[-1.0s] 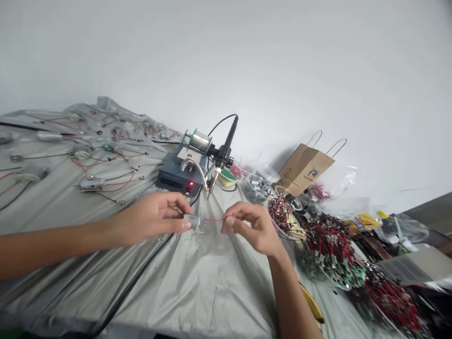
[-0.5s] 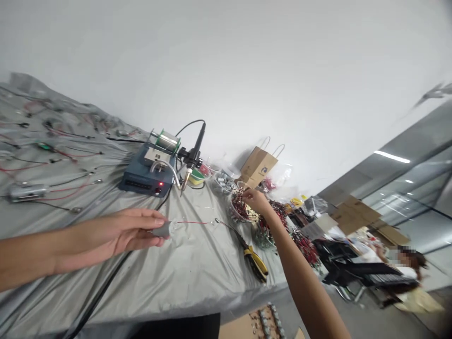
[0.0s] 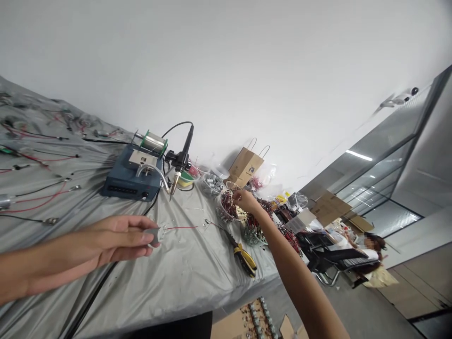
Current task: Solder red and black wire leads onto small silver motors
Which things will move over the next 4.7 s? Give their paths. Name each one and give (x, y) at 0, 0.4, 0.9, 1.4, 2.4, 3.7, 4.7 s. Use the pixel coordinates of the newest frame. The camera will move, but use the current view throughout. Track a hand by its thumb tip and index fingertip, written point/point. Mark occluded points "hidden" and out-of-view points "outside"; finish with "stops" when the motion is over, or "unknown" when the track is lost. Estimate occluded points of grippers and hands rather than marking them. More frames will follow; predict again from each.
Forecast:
small silver motor with red lead: (153, 236) (151, 234) (153, 234) (152, 232) (150, 216) (157, 206) (158, 202)
black and red wire lead with connector: hidden (226, 195) (225, 188) (230, 186) (208, 186) (197, 195) (183, 204)
left hand: (156, 228)/(155, 224) (159, 231)/(157, 228) (159, 228)/(158, 228) (160, 228)/(157, 227) (158, 204)/(159, 205) (163, 208)/(159, 201) (163, 204)/(159, 196)
right hand: (231, 198)/(233, 194) (217, 191)/(218, 186) (220, 190)/(220, 184) (227, 184)/(229, 179) (217, 176)/(216, 179) (198, 195)/(196, 194) (184, 207)/(180, 204)

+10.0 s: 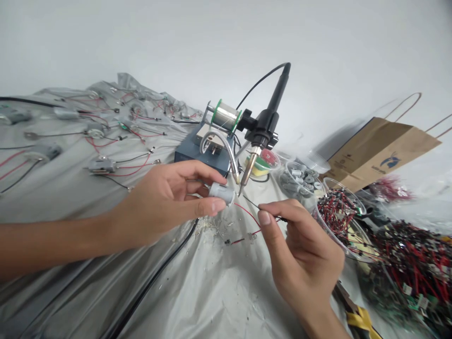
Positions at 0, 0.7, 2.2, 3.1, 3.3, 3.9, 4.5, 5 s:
small silver motor with red lead: (222, 195) (221, 194) (222, 195) (220, 201) (220, 202) (221, 215) (207, 229) (212, 249)
black and red wire lead with connector: (263, 212) (263, 213) (260, 218) (265, 224) (265, 224) (272, 229) (245, 319) (257, 281)
left hand: (227, 203)/(227, 185) (227, 203)/(228, 184) (228, 203)/(227, 184) (226, 211)/(228, 193) (225, 212)/(227, 193) (222, 224)/(226, 206) (209, 246)/(214, 212) (222, 271)/(215, 227)
right hand: (259, 216)/(259, 210) (259, 216)/(257, 212) (256, 222)/(255, 219) (262, 224)/(258, 228) (263, 225)/(258, 228) (265, 229)/(262, 234) outside/(219, 277) (264, 291)/(250, 283)

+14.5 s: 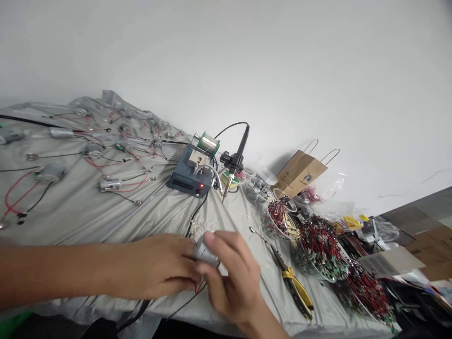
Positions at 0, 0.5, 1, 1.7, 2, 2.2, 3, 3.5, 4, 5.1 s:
small silver motor: (206, 251) (217, 221) (200, 218) (197, 224) (196, 223) (194, 207) (200, 208) (205, 206) (204, 204) (210, 204)
black and red wire lead with connector: (198, 292) (208, 266) (234, 267) (254, 230) (254, 229) (256, 225) (245, 212) (234, 215) (235, 214) (234, 212)
left hand: (198, 278)/(198, 286) (196, 237)/(209, 203) (200, 224)/(199, 212) (203, 229)/(199, 218) (201, 225)/(201, 215) (198, 211)/(197, 201) (207, 213)/(205, 204) (209, 205)/(207, 199) (208, 202)/(206, 199) (214, 203)/(210, 196)
right hand: (202, 268)/(206, 234) (214, 230)/(216, 203) (240, 234)/(242, 220) (263, 236)/(265, 233) (262, 231)/(260, 228) (265, 221)/(265, 219) (241, 203)/(240, 205) (231, 213)/(229, 212) (232, 211)/(231, 211) (232, 210)/(231, 208)

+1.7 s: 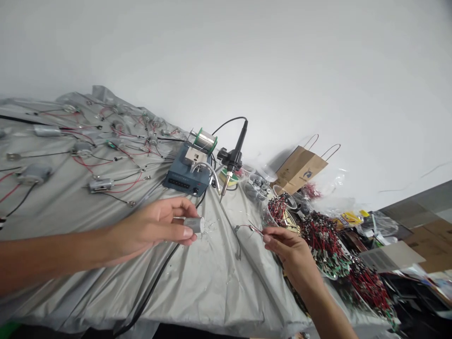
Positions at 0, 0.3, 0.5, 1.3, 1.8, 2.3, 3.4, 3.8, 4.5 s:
small silver motor: (194, 225) (192, 224) (190, 207) (197, 207) (203, 206) (201, 203) (207, 203) stops
black and red wire lead with connector: (254, 229) (254, 228) (256, 223) (244, 211) (233, 214) (234, 213) (232, 210) stops
left hand: (199, 230)/(196, 218) (197, 226)/(198, 215) (194, 211)/(194, 201) (204, 213)/(202, 203) (206, 204)/(205, 197) (205, 201)/(204, 197) (211, 202)/(207, 195) stops
right hand: (263, 235)/(265, 231) (262, 229)/(259, 226) (265, 219)/(265, 217) (240, 201)/(239, 203) (230, 211)/(227, 211) (231, 210)/(229, 210) (231, 209)/(229, 207) stops

